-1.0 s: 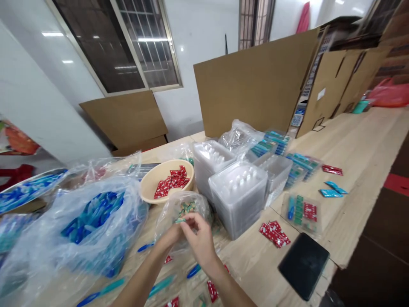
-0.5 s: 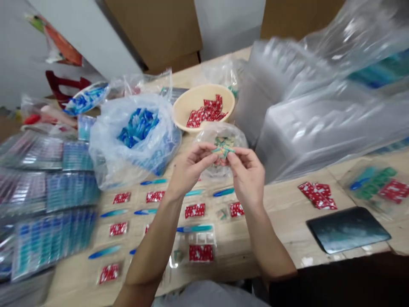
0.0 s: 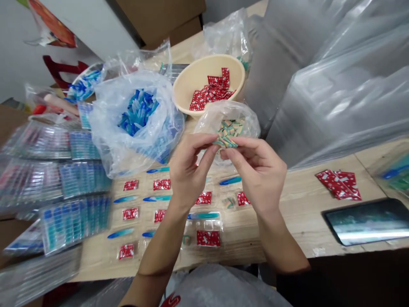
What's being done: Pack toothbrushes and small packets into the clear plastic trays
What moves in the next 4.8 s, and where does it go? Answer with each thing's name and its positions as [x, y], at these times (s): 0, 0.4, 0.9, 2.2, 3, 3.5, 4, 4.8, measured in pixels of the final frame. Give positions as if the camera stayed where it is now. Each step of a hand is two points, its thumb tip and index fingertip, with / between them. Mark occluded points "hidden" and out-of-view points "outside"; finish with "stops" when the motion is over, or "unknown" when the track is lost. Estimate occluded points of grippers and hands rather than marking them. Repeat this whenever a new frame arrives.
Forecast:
stack of small green and beige packets: [226, 142] [217, 154] [213, 164] [182, 196] hidden hidden [185, 194] [185, 194]
left hand: [214, 152]/[219, 137] [208, 156]/[216, 136] [204, 171]/[207, 163] [178, 200]/[179, 198] [178, 190]/[184, 181] [212, 133]/[224, 124] [190, 155]/[229, 162] [258, 244]/[254, 218]
right hand: [225, 150]/[227, 141] [226, 160]/[220, 151] [224, 162]/[217, 156] unknown

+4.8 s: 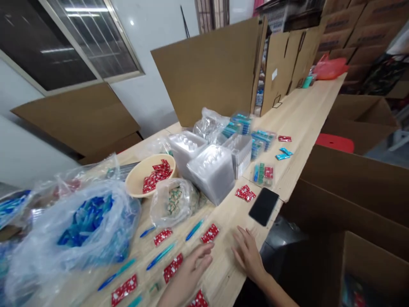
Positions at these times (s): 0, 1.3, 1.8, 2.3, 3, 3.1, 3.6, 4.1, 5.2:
stack of small green and beige packets: hidden hidden hidden hidden [156, 201] [151, 203] [150, 207] [132, 215] [147, 215]
left hand: [210, 254]/[212, 245] [175, 191]/[179, 190] [184, 188]/[185, 186] [183, 188]/[185, 186] [156, 205]/[158, 202] [153, 208]/[155, 204] [143, 210]/[147, 210] [123, 217]/[131, 211] [151, 200]/[158, 195]

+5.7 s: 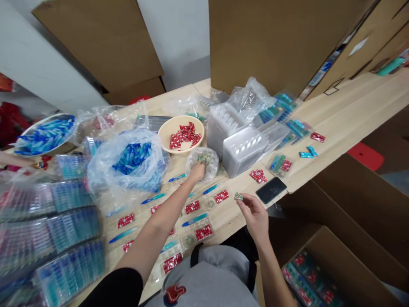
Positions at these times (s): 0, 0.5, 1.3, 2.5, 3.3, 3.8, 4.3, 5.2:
stack of small green and beige packets: [238, 197] [234, 200] [203, 201] [173, 212] hidden hidden hidden [174, 200]
left hand: [203, 171]/[205, 169] [205, 173]/[204, 170] [196, 197]/[195, 196] [172, 212]/[174, 213] [171, 189]/[171, 188] stops
right hand: [238, 201]/[237, 197] [234, 205]/[233, 200] [204, 209]/[203, 200] [192, 230]/[194, 221] [206, 219]/[207, 214] [204, 224]/[203, 219] [222, 210]/[223, 213] [226, 218]/[225, 215]

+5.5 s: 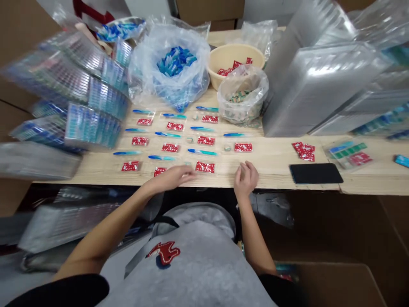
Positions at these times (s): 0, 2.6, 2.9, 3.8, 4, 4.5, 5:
left hand: [197, 175]/[194, 178] [244, 106]/[245, 104] [239, 107]/[243, 104] unknown
right hand: [241, 168]/[242, 164] [235, 165]/[235, 160] [239, 162]/[240, 157] [246, 159]/[244, 155] [259, 128]/[258, 123] [246, 79]/[245, 86] [244, 89]/[242, 86]

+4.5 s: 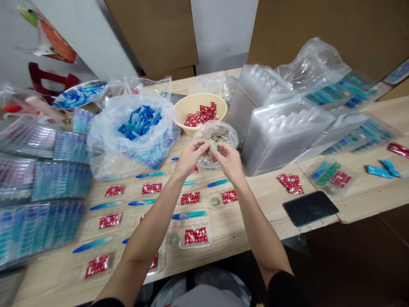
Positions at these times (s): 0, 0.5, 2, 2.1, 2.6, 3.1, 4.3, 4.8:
stack of small green and beige packets: [213, 145] [209, 146] [207, 147] [207, 146] [207, 147] [210, 148] [197, 154] [112, 258]
left hand: [210, 145]/[209, 144] [204, 145]/[208, 146] [206, 149]/[205, 146] [205, 148]/[204, 145] [204, 149]/[206, 146] [204, 155]/[208, 149] [204, 150]/[209, 148] [103, 261]/[108, 261]
right hand: [208, 149]/[211, 146] [211, 148]/[208, 144] [211, 149]/[213, 147] [211, 148]/[214, 147] [211, 150]/[212, 148] [217, 149]/[213, 149] unknown

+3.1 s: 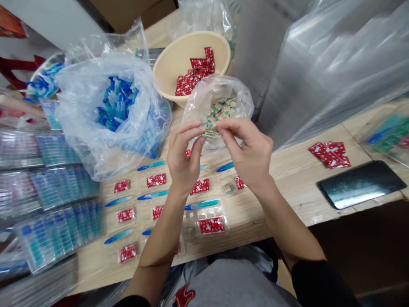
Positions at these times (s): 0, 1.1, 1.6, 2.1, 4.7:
stack of small green and beige packets: [210, 130] [186, 147] [137, 249] hidden [146, 285]
left hand: [203, 140]/[207, 131] [200, 136]/[210, 128] [127, 256]/[133, 253] [141, 254]/[147, 248] [218, 137]/[218, 136]

